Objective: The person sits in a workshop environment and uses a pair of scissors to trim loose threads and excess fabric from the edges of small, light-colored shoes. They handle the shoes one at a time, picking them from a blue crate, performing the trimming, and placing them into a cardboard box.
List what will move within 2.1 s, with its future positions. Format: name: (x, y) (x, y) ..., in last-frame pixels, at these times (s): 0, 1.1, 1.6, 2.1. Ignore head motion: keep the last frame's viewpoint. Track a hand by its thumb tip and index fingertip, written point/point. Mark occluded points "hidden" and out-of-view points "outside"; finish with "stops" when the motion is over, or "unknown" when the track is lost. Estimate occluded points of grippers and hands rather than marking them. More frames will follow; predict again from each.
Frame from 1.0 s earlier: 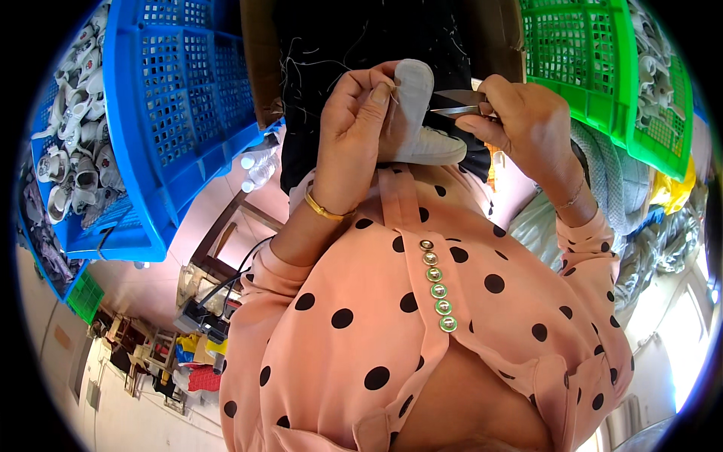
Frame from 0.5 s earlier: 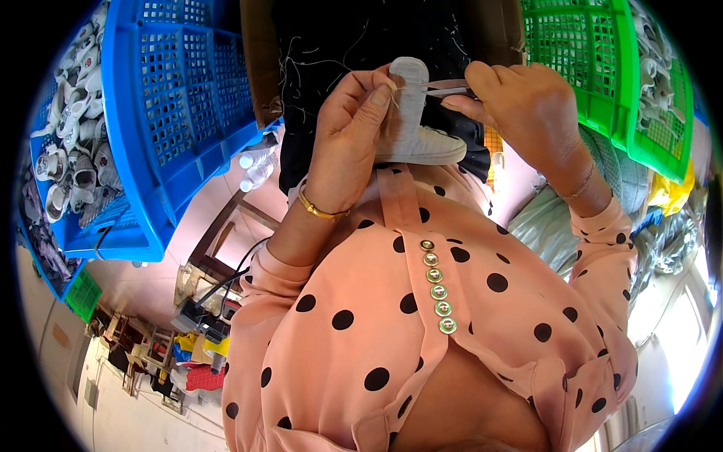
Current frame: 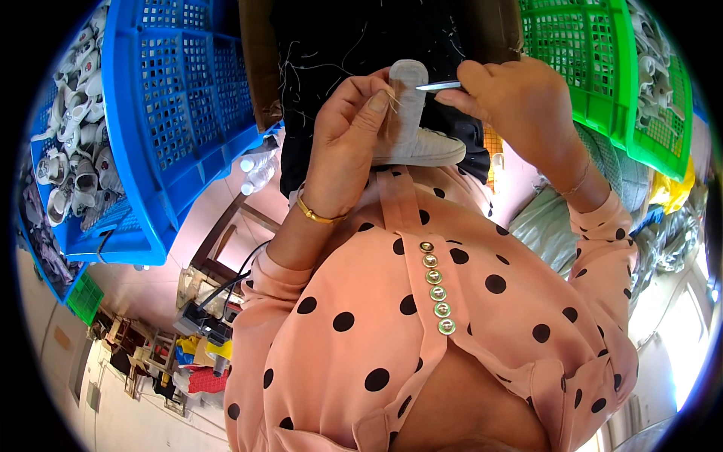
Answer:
metal thread scissors: (450, 85) (439, 58) (450, 60) (456, 91)
left hand: (382, 95)/(393, 95) (417, 104)/(410, 96) (416, 100)/(415, 94) (407, 97)/(411, 91)
right hand: (447, 97)/(485, 88) (419, 78)/(428, 97) (432, 77)/(445, 81) (459, 105)/(497, 93)

